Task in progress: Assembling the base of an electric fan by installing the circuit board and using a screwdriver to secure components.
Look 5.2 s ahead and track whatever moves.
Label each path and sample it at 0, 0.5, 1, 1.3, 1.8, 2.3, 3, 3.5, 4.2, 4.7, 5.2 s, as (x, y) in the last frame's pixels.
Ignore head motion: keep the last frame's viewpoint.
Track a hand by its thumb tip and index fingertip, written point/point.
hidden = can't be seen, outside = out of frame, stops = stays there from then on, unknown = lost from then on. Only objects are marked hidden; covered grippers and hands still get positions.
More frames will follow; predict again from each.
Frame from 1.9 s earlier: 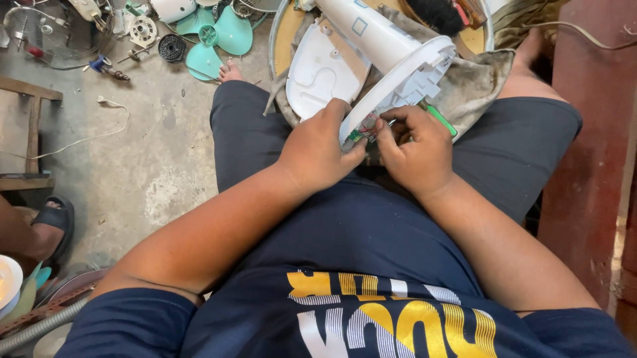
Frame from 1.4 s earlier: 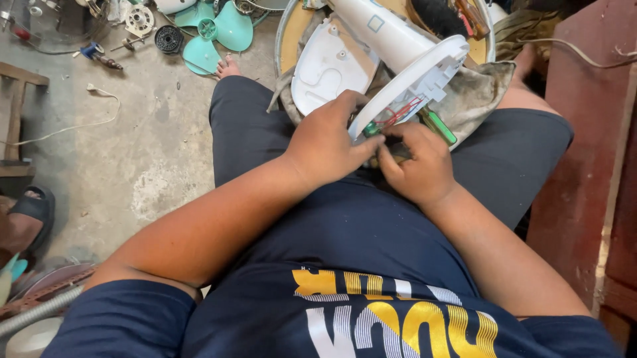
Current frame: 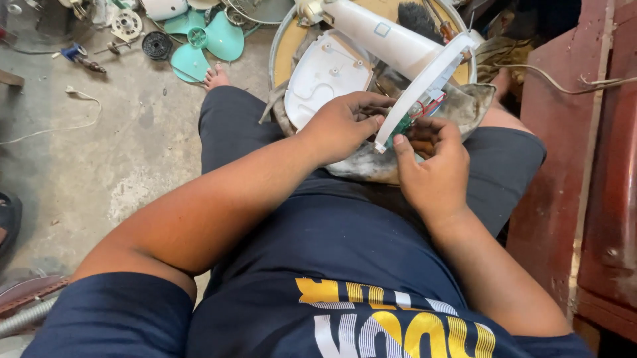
white fan base with neck: (420, 80) (412, 69) (413, 64) (390, 57) (376, 77) (385, 71) (384, 72) (382, 74) (380, 76) (387, 71) (395, 73)
left hand: (384, 118)/(392, 101) (394, 110)/(385, 118) (380, 124)/(389, 129) (361, 118)/(354, 104) (357, 123)/(344, 117) (361, 128)/(348, 114) (361, 134)/(347, 116) (358, 128)/(345, 118) (358, 133)/(346, 119) (359, 127)/(346, 115) (386, 166)/(397, 111)
right hand: (401, 137)/(420, 125) (379, 94)/(438, 84) (427, 90)/(458, 90) (426, 105)/(436, 100) (408, 125)/(411, 119) (408, 126)/(416, 119) (411, 119)/(407, 112) (413, 120)/(412, 116) (409, 123)/(412, 117) (417, 121)/(421, 114) (412, 120)/(424, 116)

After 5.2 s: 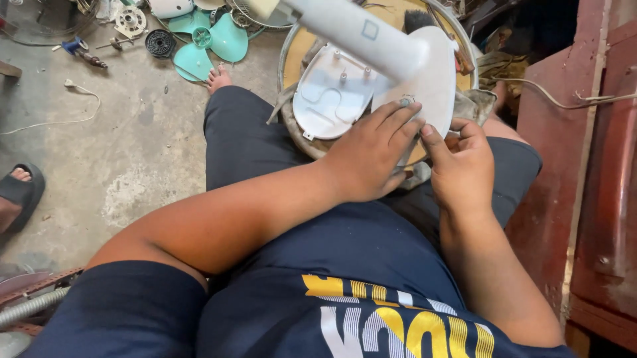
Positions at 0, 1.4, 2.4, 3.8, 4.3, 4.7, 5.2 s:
white fan base with neck: (415, 80) (397, 88) (392, 76) (366, 36) (415, 55) (432, 68) (428, 75)
white oval bottom cover plate: (333, 89) (333, 89) (333, 89) hidden (517, 43) (499, 70) (454, 103)
left hand: (400, 170)/(417, 117) (378, 143)/(365, 105) (363, 160)/(336, 112) (329, 112)/(307, 54) (380, 139)/(358, 93) (403, 147)/(391, 105) (393, 156)/(392, 128)
right hand: (428, 126)/(438, 123) (393, 159)/(399, 139) (381, 158)/(402, 109) (385, 80)/(397, 71) (531, 55)/(566, 23) (438, 126)/(481, 113) (394, 125)/(417, 126)

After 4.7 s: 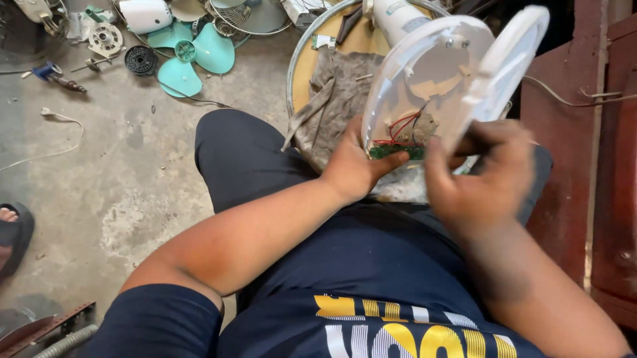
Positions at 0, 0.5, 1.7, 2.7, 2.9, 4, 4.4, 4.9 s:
white oval bottom cover plate: (493, 89) (450, 116) (445, 120) (440, 128) (439, 128) (439, 127) (435, 128) (432, 128)
left hand: (403, 161)/(387, 122) (392, 168)/(388, 140) (387, 166)/(383, 137) (382, 157)/(379, 138) (377, 163)/(377, 136) (389, 177)/(370, 128) (390, 177)/(372, 128) (385, 175)/(374, 131)
right hand: (438, 141)/(478, 128) (393, 140)/(415, 140) (399, 134)/(496, 97) (396, 142)/(498, 102) (393, 142)/(498, 102) (389, 144)/(495, 106) (388, 144)/(495, 110) (383, 144)/(491, 109)

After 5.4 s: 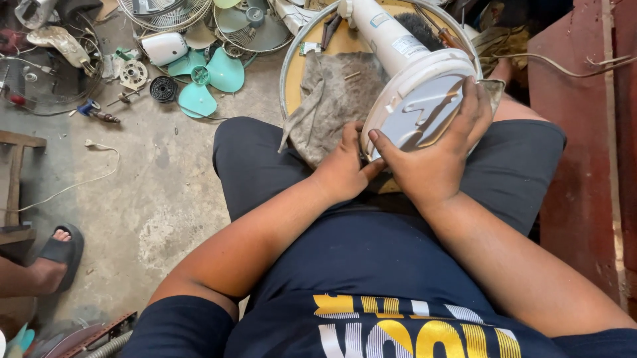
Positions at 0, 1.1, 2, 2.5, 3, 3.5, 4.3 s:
white fan base with neck: (408, 73) (406, 72) (376, 95) (371, 87) (370, 97) (368, 111) (375, 94)
white oval bottom cover plate: (423, 110) (421, 113) (380, 140) (375, 139) (376, 142) (375, 153) (383, 141)
left hand: (380, 166)/(359, 125) (385, 166)/(366, 131) (368, 111)/(338, 98) (342, 103)/(329, 106) (357, 104)/(336, 83) (351, 89)/(328, 106) (300, 72)/(307, 109)
right hand: (376, 129)/(472, 85) (382, 131)/(475, 86) (410, 122)/(425, 96) (396, 138)/(413, 110) (389, 137)/(407, 123) (388, 146)/(409, 126) (421, 129)/(435, 128)

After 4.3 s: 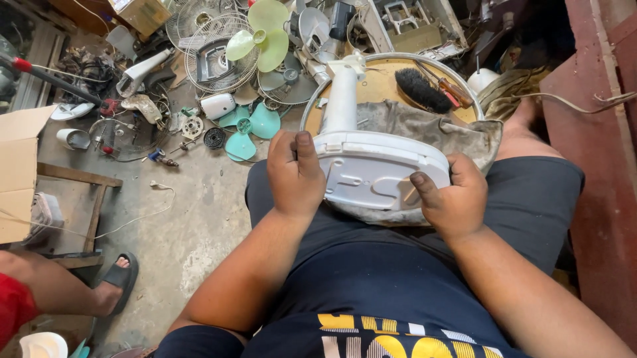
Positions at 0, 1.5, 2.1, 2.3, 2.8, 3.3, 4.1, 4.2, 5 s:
white fan base with neck: (368, 142) (368, 137) (365, 140) (366, 154) (355, 144) (364, 174) (385, 176) (387, 176) (403, 166)
white oval bottom cover plate: (378, 181) (387, 171) (380, 175) (371, 189) (355, 183) (356, 200) (377, 198) (382, 200) (399, 196)
left hand: (300, 130)/(310, 157) (358, 163)/(325, 154) (343, 165)/(329, 161) (354, 172)/(335, 160) (307, 166)/(315, 167) (368, 206)/(334, 163) (367, 205)/(337, 171) (372, 213)/(358, 174) (370, 212)/(349, 180)
right hand: (416, 169)/(433, 168) (420, 175)/(429, 157) (401, 184)/(416, 167) (388, 200)/(403, 172) (380, 203)/(388, 174) (386, 207)/(384, 174) (390, 200)/(414, 169) (388, 200)/(408, 170) (419, 195)/(450, 157)

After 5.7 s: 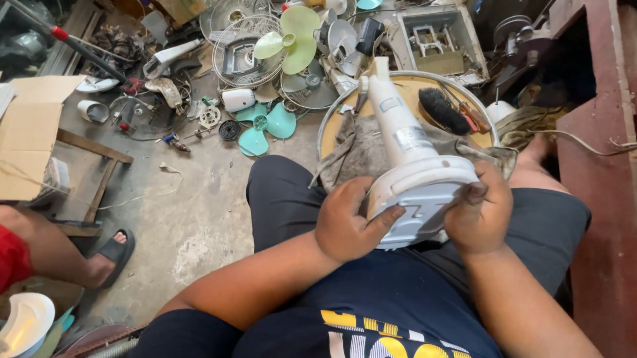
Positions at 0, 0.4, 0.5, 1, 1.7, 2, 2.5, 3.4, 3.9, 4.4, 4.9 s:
white fan base with neck: (416, 169) (407, 178) (400, 160) (409, 140) (423, 132) (407, 144) (391, 143) (352, 134) (348, 128) (366, 141) (364, 169)
white oval bottom cover plate: (418, 209) (411, 216) (407, 202) (418, 186) (439, 175) (435, 172) (401, 186) (366, 160) (364, 158) (394, 158) (391, 179)
left hand: (404, 208)/(381, 183) (407, 219)/(375, 195) (402, 207)/(364, 184) (402, 222)/(384, 205) (410, 227)/(387, 211) (407, 225)/(380, 217) (381, 189)/(362, 176) (353, 170)/(330, 150) (353, 164)/(322, 143) (387, 185)/(349, 172) (369, 204)/(357, 178)
right hand: (487, 183)/(454, 178) (458, 195)/(444, 180) (455, 188)/(437, 173) (468, 177)/(448, 180) (485, 171)/(450, 168) (473, 170)/(444, 163) (442, 175)/(423, 177) (431, 187)/(439, 177) (427, 169)/(431, 159) (365, 214)/(430, 122) (371, 228)/(410, 143)

